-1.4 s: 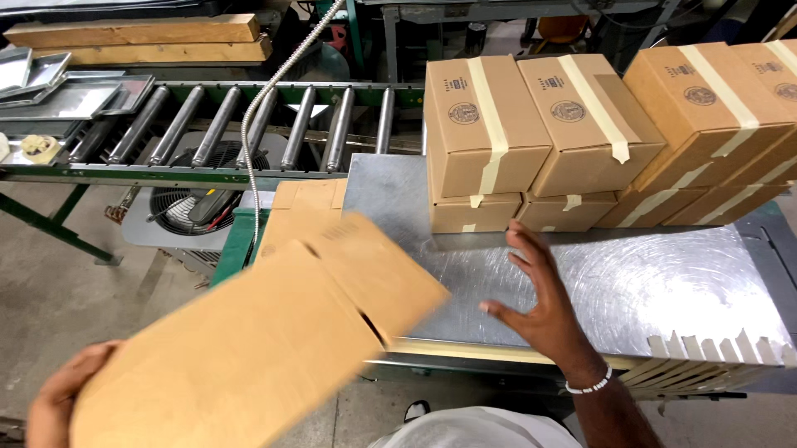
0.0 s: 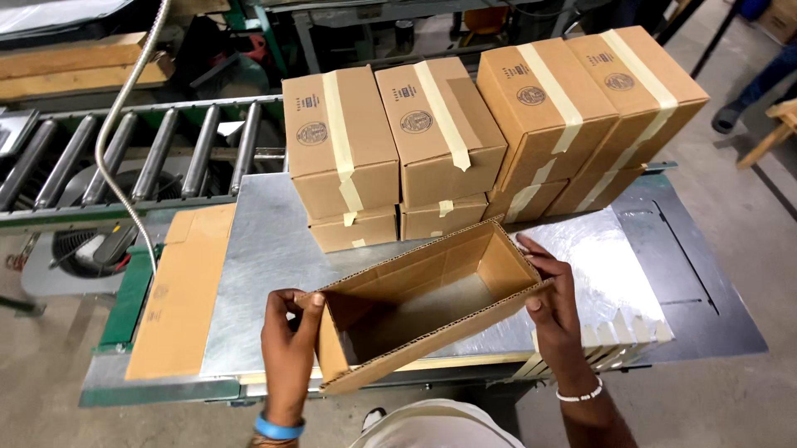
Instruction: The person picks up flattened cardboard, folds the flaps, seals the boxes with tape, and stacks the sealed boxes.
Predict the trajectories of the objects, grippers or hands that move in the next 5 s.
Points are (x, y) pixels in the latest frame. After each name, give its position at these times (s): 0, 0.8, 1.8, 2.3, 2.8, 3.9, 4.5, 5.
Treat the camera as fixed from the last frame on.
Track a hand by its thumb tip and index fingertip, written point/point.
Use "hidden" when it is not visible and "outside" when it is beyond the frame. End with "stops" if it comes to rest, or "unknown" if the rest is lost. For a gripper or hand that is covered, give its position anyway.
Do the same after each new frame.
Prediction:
long brown cardboard box: (427, 302) (435, 284) (429, 283) (433, 281) (433, 281) stops
strip of cream masking tape: hidden hidden hidden (539, 354) (542, 349) (535, 400) outside (464, 429)
left hand: (317, 297)/(306, 301) (352, 292)/(324, 239) (391, 324)/(382, 272) (392, 323)/(384, 271) (394, 323)/(385, 271) (388, 316)/(379, 268) (390, 310)/(376, 265) (394, 314)/(384, 266)
right hand: (532, 298)/(529, 261) (505, 266)/(544, 211) (559, 333)/(552, 311) (545, 336)/(543, 330) (544, 329)/(541, 321) (561, 424)/(558, 425) outside (503, 377)/(507, 366)

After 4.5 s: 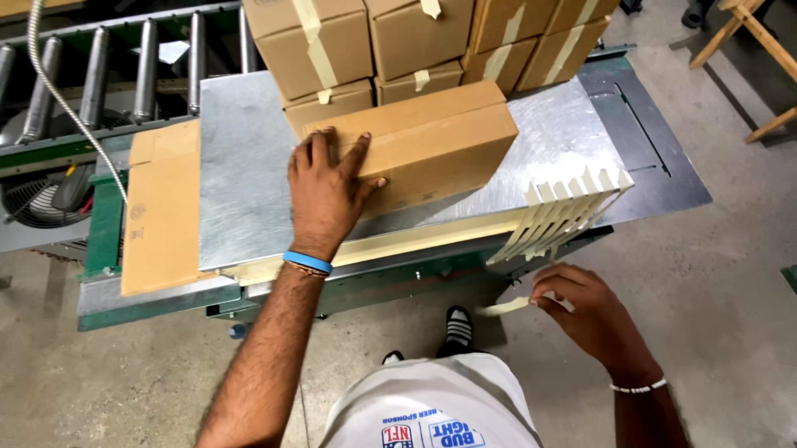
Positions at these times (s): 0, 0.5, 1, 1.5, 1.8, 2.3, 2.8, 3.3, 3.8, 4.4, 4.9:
strip of cream masking tape: (508, 306) (467, 243) (450, 142) (456, 101) (444, 111) (411, 126) (408, 115) (409, 120) (412, 125) (413, 115) (421, 116)
left hand: (383, 182)/(365, 137) (388, 185)/(373, 139) (394, 184)/(376, 139) (480, 145)/(443, 116) (443, 169)/(427, 130) (318, 183)/(324, 180) (304, 152)/(302, 152) (315, 150)/(312, 157) (322, 158)/(316, 167) (324, 147)/(312, 121) (357, 164)/(346, 137)
right hand: (534, 301)/(533, 300) (498, 192)/(501, 184) (479, 101)/(474, 57) (464, 108)/(469, 54) (457, 106)/(478, 52) (474, 94)/(491, 48) (496, 84)/(506, 52) (509, 81)/(509, 52) (507, 87)/(510, 54) (506, 84)/(508, 50) (538, 80)/(563, 61)

